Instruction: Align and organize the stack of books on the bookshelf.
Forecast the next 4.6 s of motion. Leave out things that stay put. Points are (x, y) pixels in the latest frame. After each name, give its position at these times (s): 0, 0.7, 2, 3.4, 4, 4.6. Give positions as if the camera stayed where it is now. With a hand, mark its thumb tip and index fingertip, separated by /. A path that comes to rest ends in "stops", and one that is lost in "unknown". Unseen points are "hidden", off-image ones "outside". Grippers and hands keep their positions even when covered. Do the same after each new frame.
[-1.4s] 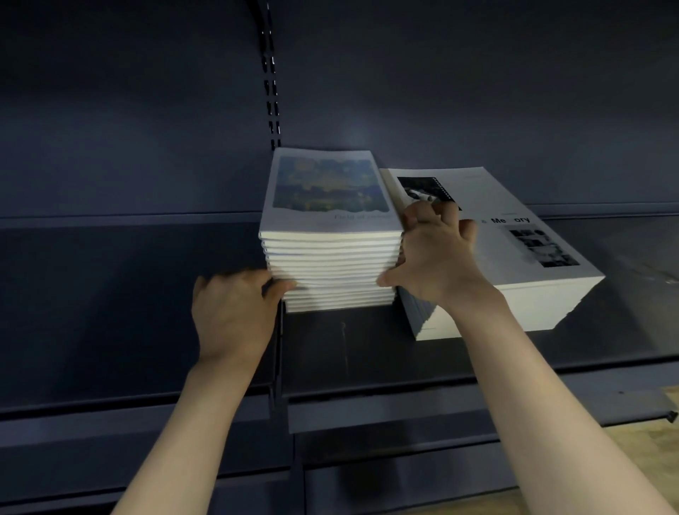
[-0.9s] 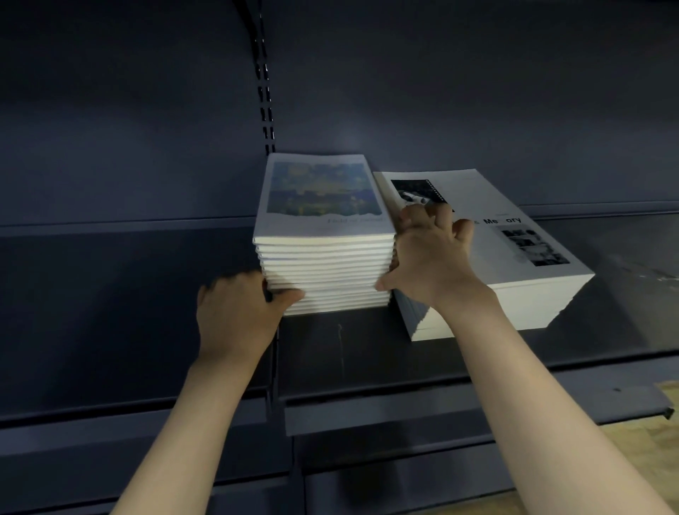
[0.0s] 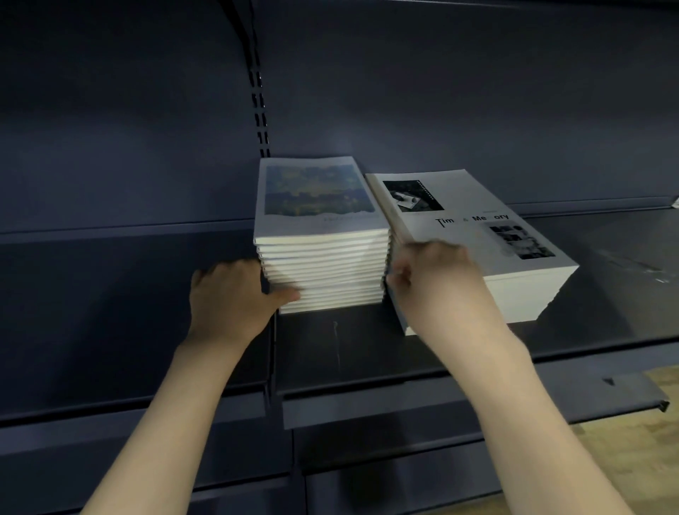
left hand: (304, 280)/(272, 273) (296, 282)/(270, 289) (299, 280)/(276, 293) (294, 284)/(274, 302) (307, 294)/(274, 301) (300, 289)/(279, 303)
right hand: (397, 260)/(404, 269) (377, 291)/(389, 259) (342, 281)/(379, 260) (335, 275)/(365, 268) (351, 286)/(384, 267) (364, 288)/(389, 263)

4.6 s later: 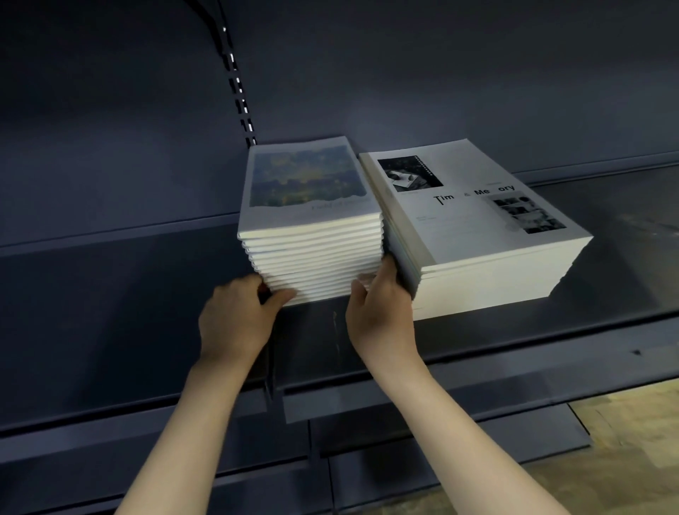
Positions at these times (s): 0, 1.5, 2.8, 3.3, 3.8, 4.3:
left hand: (296, 281)/(276, 297) (208, 215)/(265, 208) (252, 228)/(278, 215) (249, 228)/(282, 217) (255, 227)/(287, 220) (243, 231)/(251, 207)
right hand: (362, 275)/(387, 247) (302, 217)/(315, 180) (280, 278)/(277, 234) (290, 302)/(260, 272) (287, 295)/(253, 253) (277, 260)/(297, 187)

